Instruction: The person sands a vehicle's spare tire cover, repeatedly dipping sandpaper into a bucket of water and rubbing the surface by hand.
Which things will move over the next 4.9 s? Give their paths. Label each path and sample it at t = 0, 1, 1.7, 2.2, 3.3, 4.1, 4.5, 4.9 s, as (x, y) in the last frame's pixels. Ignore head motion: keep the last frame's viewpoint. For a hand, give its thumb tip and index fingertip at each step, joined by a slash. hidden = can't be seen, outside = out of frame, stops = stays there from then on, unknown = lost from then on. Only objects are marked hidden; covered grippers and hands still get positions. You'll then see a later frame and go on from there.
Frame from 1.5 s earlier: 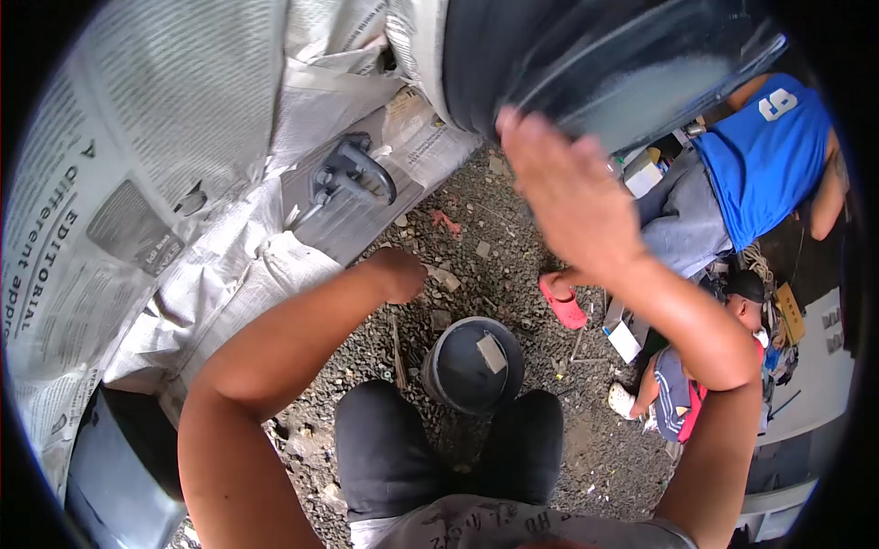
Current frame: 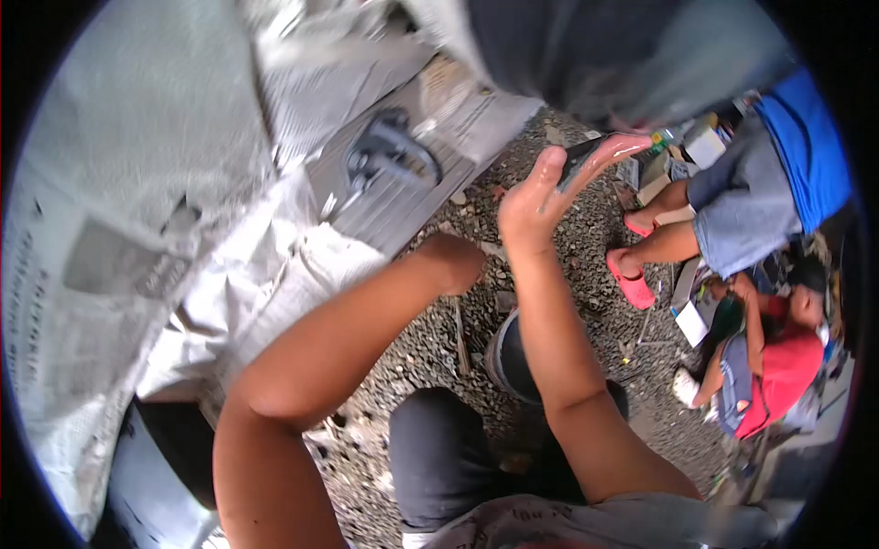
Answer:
dark sandpaper piece: (577, 158) (664, 166) (700, 103) (725, 82) (625, 137) hidden hidden hidden
left hand: (463, 273)/(466, 270) (476, 274)/(473, 252) (484, 277)/(486, 258) (481, 276)/(472, 261) (467, 274)/(456, 265) (478, 277)/(473, 260) (478, 273)/(470, 255) (477, 272)/(466, 257)
right hand: (542, 152)/(636, 137) (700, 161)/(688, 139) (639, 133)/(742, 98) (647, 140)/(765, 96) (632, 149)/(592, 104) unknown

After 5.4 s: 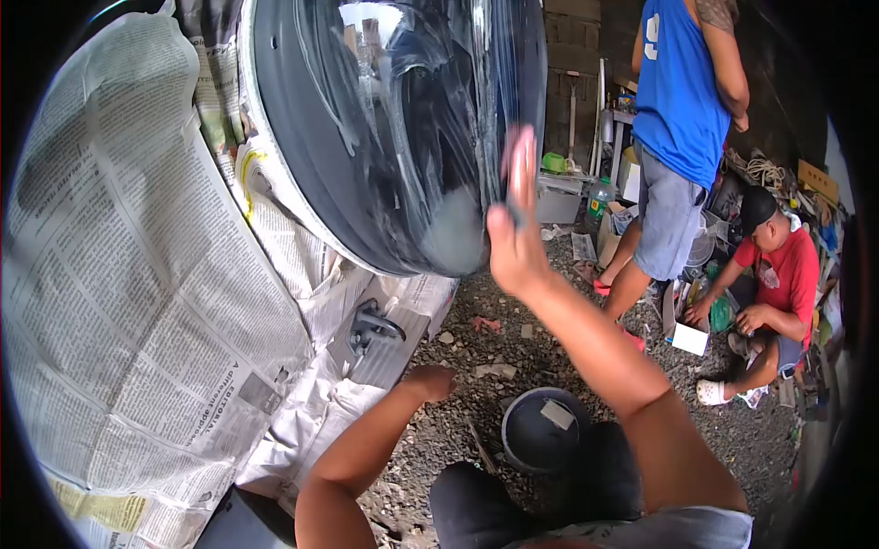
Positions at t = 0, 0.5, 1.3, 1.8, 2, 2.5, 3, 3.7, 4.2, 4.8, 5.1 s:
dark sandpaper piece: (511, 203) (406, 281) (443, 145) (490, 257) (498, 278) (513, 259) (487, 273) hidden hidden (565, 426) (560, 426)
left hand: (453, 386)/(449, 378) (451, 387)/(444, 380) (456, 384)/(451, 374) (455, 381)/(453, 369) (451, 391)/(449, 367) (456, 382)/(456, 371) (449, 391)/(452, 372) (461, 389)/(459, 374) (459, 406)/(461, 390) (536, 454)/(532, 449) (542, 453)/(536, 450)
right hand: (490, 206)/(524, 139) (402, 241)/(353, 201) (449, 123)/(477, 25) (519, 238)/(523, 234) (490, 272)/(512, 253) (521, 247)/(516, 242) (481, 263)/(511, 250) (547, 412)/(550, 403) (539, 445)/(537, 443) (567, 434)/(568, 427) (562, 436)/(565, 427)

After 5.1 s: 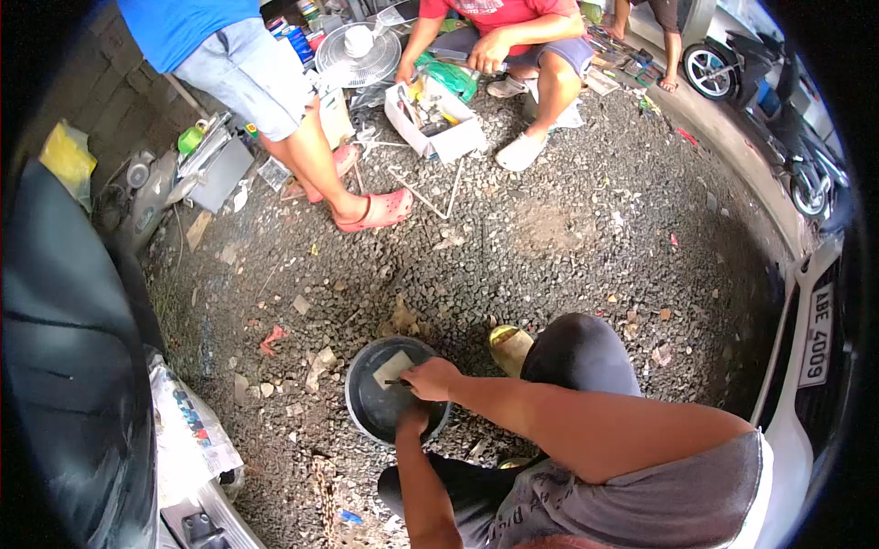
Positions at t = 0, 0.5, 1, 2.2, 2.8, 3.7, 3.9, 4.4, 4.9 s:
right hand: (415, 391)/(408, 377) (417, 384)/(390, 369) (415, 386)/(393, 365) (418, 384)/(402, 376) stops

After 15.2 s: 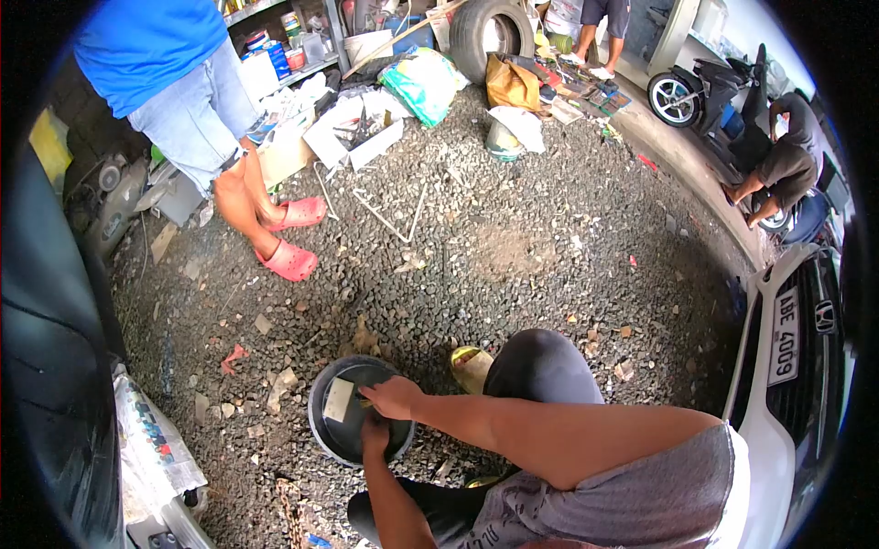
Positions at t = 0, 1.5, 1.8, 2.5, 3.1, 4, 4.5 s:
left hand: (387, 416)/(376, 411) (388, 418)/(378, 411) (385, 417)/(376, 413) (387, 420)/(383, 410) (384, 426)/(384, 422) (383, 427)/(377, 426) (381, 431)/(375, 435)

